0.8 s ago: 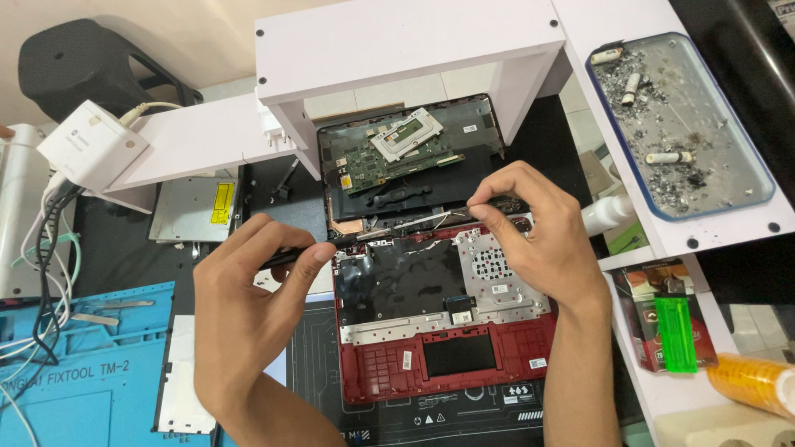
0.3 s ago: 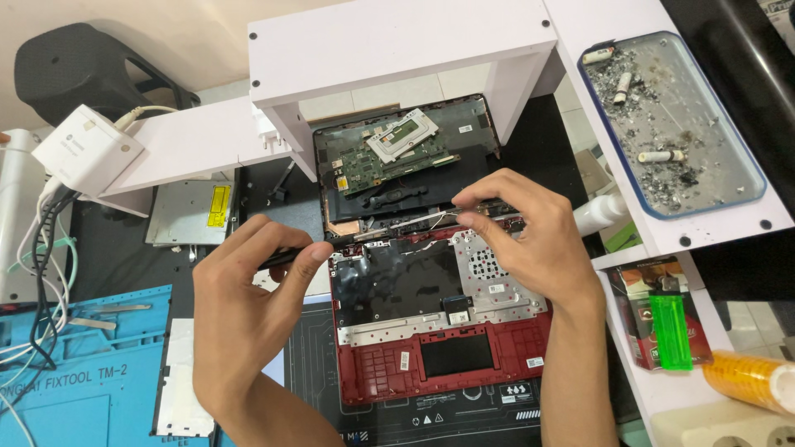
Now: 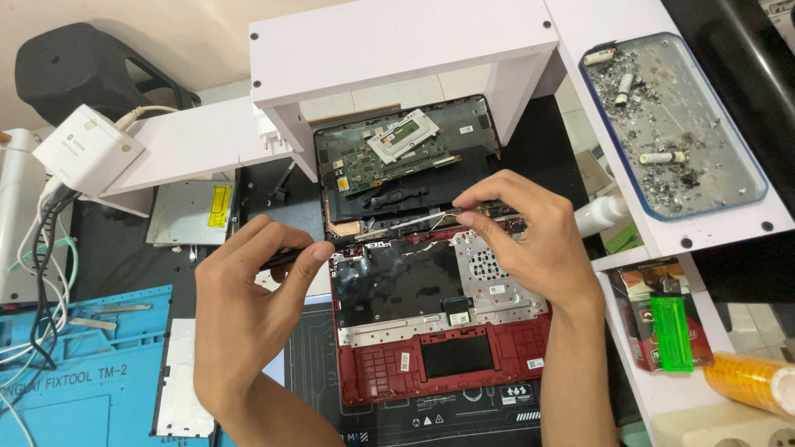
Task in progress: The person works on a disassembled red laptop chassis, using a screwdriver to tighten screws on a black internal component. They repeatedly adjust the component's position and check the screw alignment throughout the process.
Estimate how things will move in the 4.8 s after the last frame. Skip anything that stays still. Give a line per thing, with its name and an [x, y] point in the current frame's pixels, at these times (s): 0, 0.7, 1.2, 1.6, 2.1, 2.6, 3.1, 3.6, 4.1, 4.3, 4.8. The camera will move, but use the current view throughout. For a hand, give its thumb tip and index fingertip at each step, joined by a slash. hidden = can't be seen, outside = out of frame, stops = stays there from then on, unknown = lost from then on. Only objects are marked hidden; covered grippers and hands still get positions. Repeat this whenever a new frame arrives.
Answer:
black-handled screwdriver: [345, 240] [344, 242] [333, 253] [281, 261] [284, 256] [296, 252] hidden hidden hidden hidden hidden
left hand: [332, 244]/[310, 251] [329, 247]/[306, 251] [312, 262]/[294, 253] [275, 260]/[256, 265] [289, 248]/[269, 257] [300, 249]/[277, 237] [283, 254]/[297, 241] [280, 252]/[283, 250] [281, 246]/[280, 256] [285, 242]/[291, 239] [290, 241]/[292, 243]
right hand: [464, 216]/[465, 202] [466, 218]/[471, 206] [442, 234]/[446, 211] [438, 241]/[444, 191] [442, 237]/[448, 193] [444, 234]/[450, 191] [444, 233]/[450, 193] [445, 233]/[451, 194] [446, 231]/[450, 194] [446, 231]/[450, 194] [455, 223]/[457, 191]

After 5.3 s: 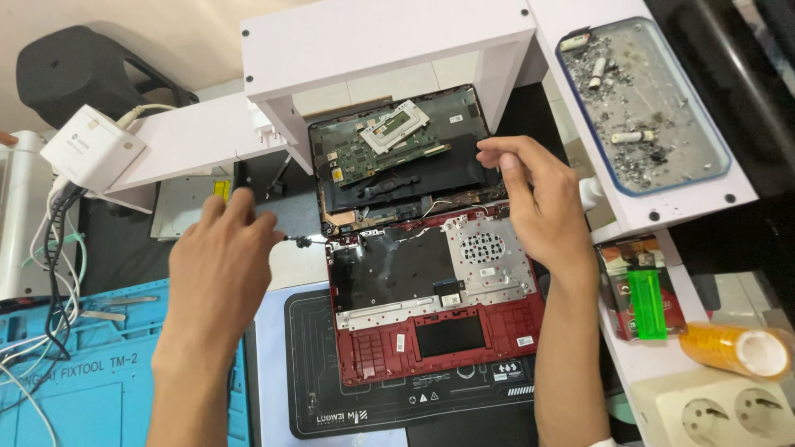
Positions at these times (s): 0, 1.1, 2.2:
black-handled screwdriver: [283, 238] [299, 304] [284, 311]
left hand: [277, 235]/[265, 234] [297, 327]/[323, 316] [286, 330]/[312, 341]
right hand: [504, 152]/[486, 145] [520, 329]/[546, 291] [526, 343]/[526, 304]

